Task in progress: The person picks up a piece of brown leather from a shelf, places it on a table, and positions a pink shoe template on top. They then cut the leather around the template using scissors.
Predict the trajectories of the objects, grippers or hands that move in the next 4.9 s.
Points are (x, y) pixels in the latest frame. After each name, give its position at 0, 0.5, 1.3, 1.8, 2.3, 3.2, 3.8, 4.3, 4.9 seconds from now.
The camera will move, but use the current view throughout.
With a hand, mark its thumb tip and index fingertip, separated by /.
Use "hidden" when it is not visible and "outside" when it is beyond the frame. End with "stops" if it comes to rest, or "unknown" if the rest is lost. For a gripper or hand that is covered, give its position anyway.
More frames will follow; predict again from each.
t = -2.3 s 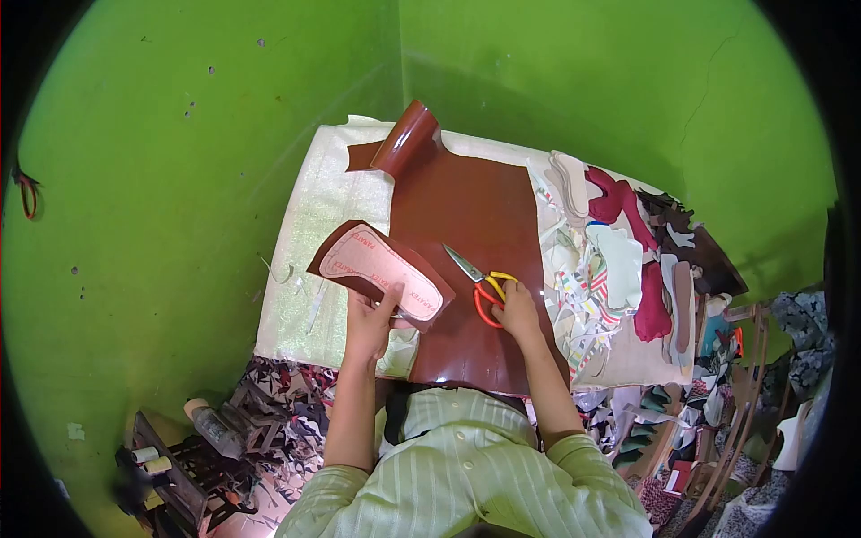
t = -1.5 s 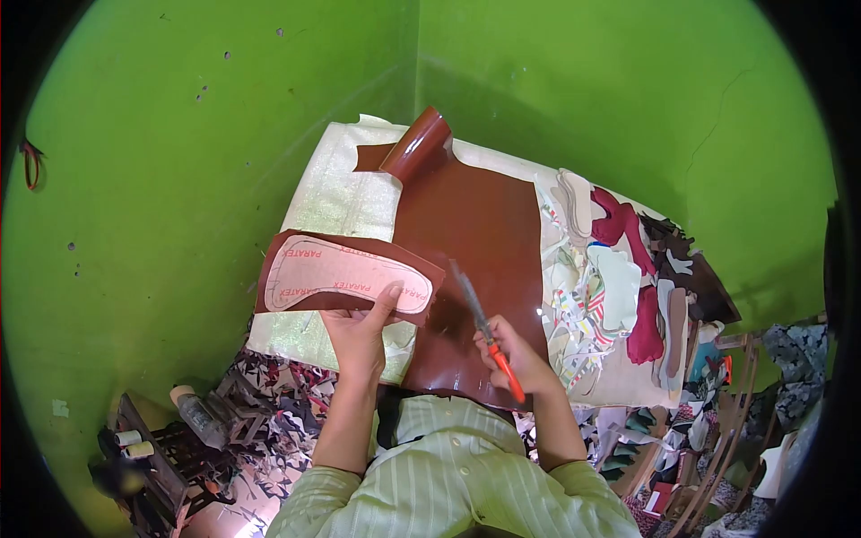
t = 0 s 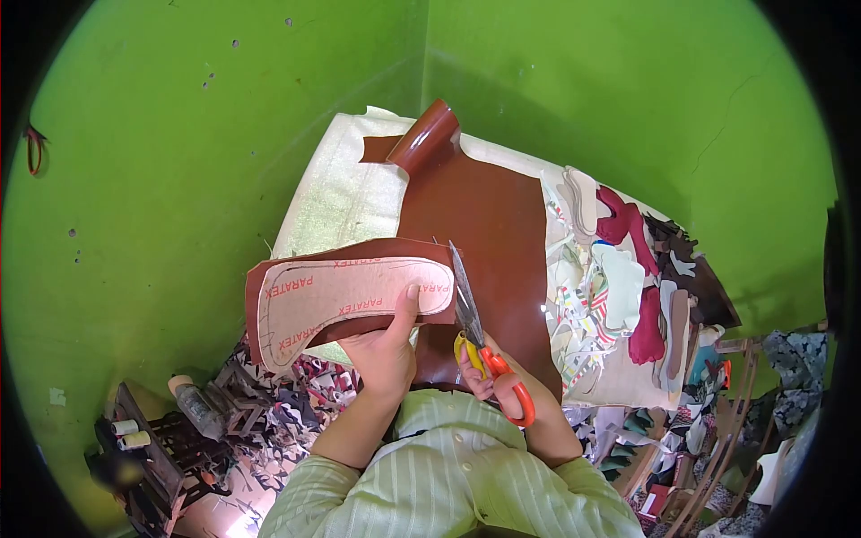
scissors with orange and yellow handles: (479, 343) (478, 342) (490, 347) (492, 351) (494, 355) (491, 355) stops
pink shoe template with brown leather piece: (354, 292) (354, 290) (360, 279) (365, 270) (376, 273) (383, 276) (389, 279) (395, 281) hidden
left hand: (412, 293)/(370, 265) (410, 291)/(375, 270) (417, 294)/(388, 267) (420, 305)/(398, 272) (426, 309)/(401, 272) (428, 314)/(413, 276) (429, 324)/(417, 281) (432, 327)/(419, 282) unknown
right hand: (479, 369)/(463, 360) (473, 371)/(467, 367) (489, 382)/(485, 371) (497, 391)/(492, 375) (496, 388)/(492, 380) (499, 394)/(494, 379) (497, 388)/(493, 377) (497, 384)/(492, 374) (492, 382)/(487, 375)

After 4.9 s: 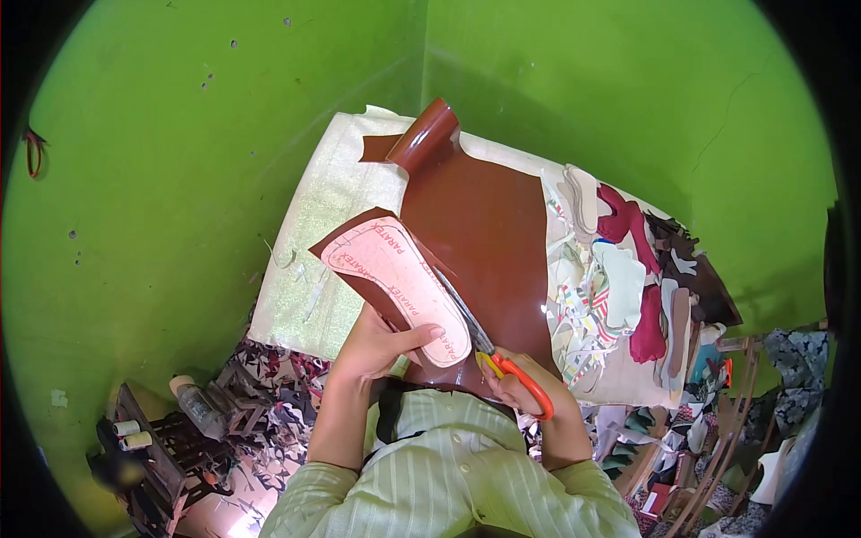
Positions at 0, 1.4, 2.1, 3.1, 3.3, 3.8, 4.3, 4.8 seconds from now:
pink shoe template with brown leather piece: hidden (416, 288) (421, 295) (430, 296) (437, 302) (442, 306) stops
right hand: (492, 382)/(487, 375) (497, 372)/(481, 369) (487, 383)/(470, 372) (486, 372)/(475, 364) (492, 366)/(479, 360) (498, 366)/(481, 369) (499, 367)/(476, 369) (503, 369)/(477, 363)

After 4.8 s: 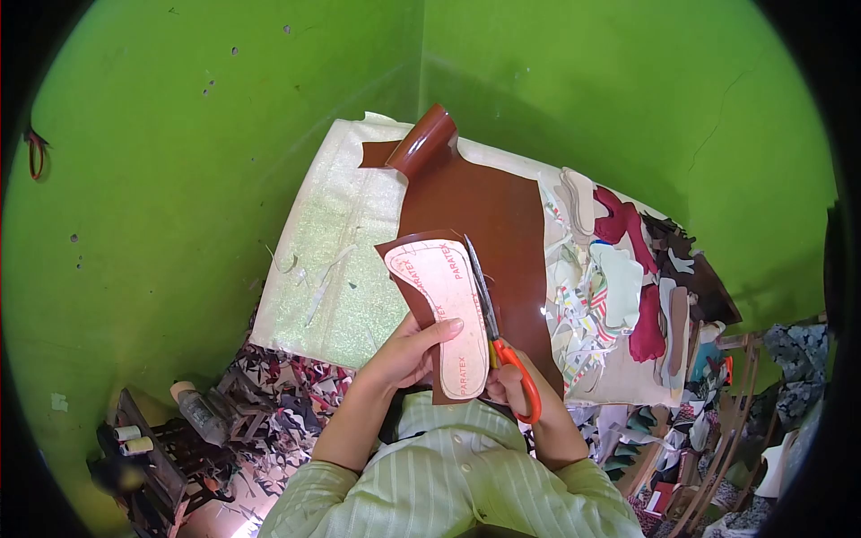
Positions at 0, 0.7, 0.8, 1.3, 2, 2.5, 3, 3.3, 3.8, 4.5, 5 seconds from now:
scissors with orange and yellow handles: (495, 336) (495, 332) (495, 330) (499, 329) (505, 327) (531, 306) (548, 276) (542, 269) (541, 272) (533, 284) (540, 279)
pink shoe template with brown leather piece: (448, 309) (453, 316) (454, 316) (455, 321) (453, 326) (451, 321) (471, 332) (467, 330) (467, 325) (462, 321) (467, 327)
left hand: (459, 325)/(464, 293) (462, 329)/(468, 301) (465, 329)/(469, 303) (463, 335)/(468, 306) (458, 341)/(467, 314) (456, 337)/(462, 309) (476, 348)/(481, 319) (473, 344)/(479, 322) (473, 333)/(475, 311) (465, 332)/(468, 310) (474, 336)/(474, 314)
right hand: (503, 365)/(478, 362) (509, 362)/(473, 349) (515, 361)/(475, 342) (499, 358)/(482, 344) (513, 353)/(500, 350) (517, 335)/(521, 338) (495, 308)/(516, 300) (492, 305)/(513, 297) (495, 314)/(517, 299) (489, 330)/(507, 309) (491, 324)/(512, 306)

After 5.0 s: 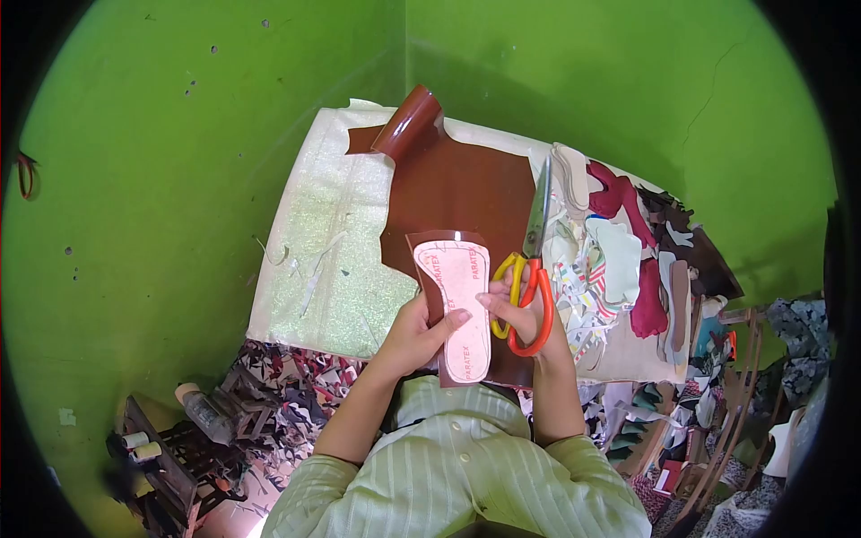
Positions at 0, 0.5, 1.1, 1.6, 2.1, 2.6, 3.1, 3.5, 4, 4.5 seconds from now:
scissors with orange and yellow handles: (531, 254) (540, 251) (518, 261) (486, 312) (484, 314) (485, 315) (494, 317) (503, 318) (511, 325) (505, 327)
pink shoe template with brown leather piece: (459, 307) (458, 308) (438, 304) (422, 302) (429, 307) (428, 310) (430, 314) (428, 318) (421, 321) (413, 323)
left hand: (466, 316)/(466, 294) (468, 304)/(465, 286) (449, 274)/(448, 264) (430, 263)/(423, 251) (433, 268)/(427, 256) (432, 269)/(422, 255) (439, 276)/(433, 260) (443, 280)/(438, 267) (443, 292)/(439, 278) (438, 298)/(435, 284)
right hand: (483, 302)/(504, 284) (484, 288)/(511, 275) (482, 294)/(496, 286) (489, 343)/(479, 329) (475, 346)/(467, 313) (501, 355)/(482, 336) (529, 352)/(491, 336) (533, 351)/(505, 341) (539, 353)/(519, 348) (513, 350)/(513, 360)

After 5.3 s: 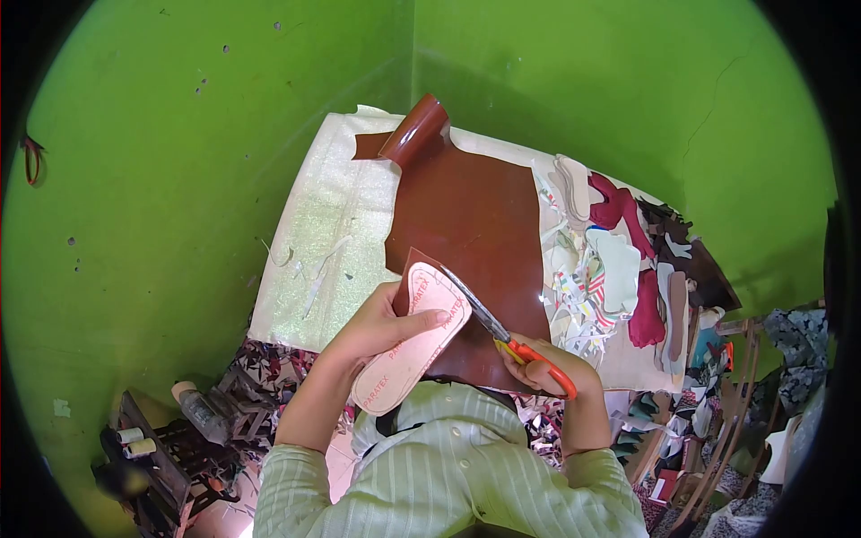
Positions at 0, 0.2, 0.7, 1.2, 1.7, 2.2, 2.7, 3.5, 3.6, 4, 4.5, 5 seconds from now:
scissors with orange and yellow handles: (503, 338) (502, 334) (497, 334) (491, 336) (489, 333) (491, 333) (496, 330) (530, 283) (527, 285) (500, 286) (500, 291) (529, 288)
pink shoe template with brown leather piece: (416, 335) (418, 336) (413, 336) (409, 339) (408, 340) (409, 345) (411, 346) (414, 317) (423, 308) (442, 287) (438, 284) (450, 288)
left hand: (444, 316)/(439, 301) (447, 321)/(441, 304) (446, 325)/(445, 308) (441, 327)/(438, 310) (443, 330)/(442, 319) (445, 338)/(442, 324) (449, 344)/(448, 329) (449, 308)/(447, 297) (449, 291)/(446, 278) (450, 254)/(444, 246) (439, 252)/(429, 242) (447, 277)/(437, 252)
right hand: (514, 365)/(513, 366) (511, 356)/(509, 361) (506, 356)/(507, 359) (494, 356)/(501, 363) (490, 360)/(500, 357) (495, 363)/(503, 353) (501, 359)/(507, 346) (525, 305)/(521, 312) (518, 307)/(516, 313) (469, 325)/(485, 312) (470, 328)/(489, 318) (492, 319)/(508, 310)

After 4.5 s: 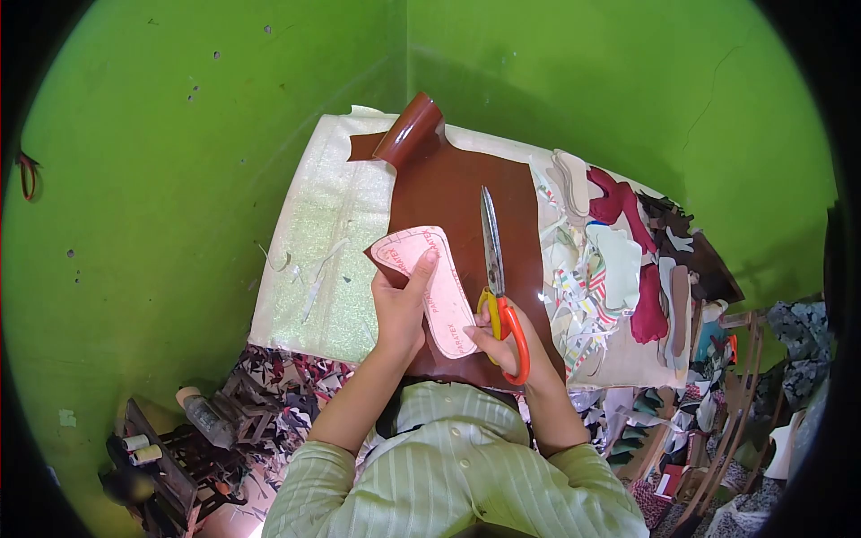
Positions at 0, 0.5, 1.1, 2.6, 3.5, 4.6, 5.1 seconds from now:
scissors with orange and yellow handles: (496, 293) (526, 289) (560, 260) (459, 322) (461, 320) (473, 327) (480, 332)
pink shoe template with brown leather piece: (433, 288) (445, 292) (467, 308) (338, 243) (339, 249) (347, 244) (356, 244)
left hand: (432, 256)/(423, 245) (441, 281)/(430, 256) (436, 326)/(439, 294) (363, 260)/(323, 243) (364, 265)/(320, 252) (367, 267)/(328, 245) (375, 267)/(334, 240)
right hand: (466, 332)/(485, 321) (489, 321)/(506, 312) (522, 284)/(539, 278) (459, 349)/(461, 341) (472, 352)/(457, 339) (476, 354)/(477, 351) (482, 353)/(491, 356)

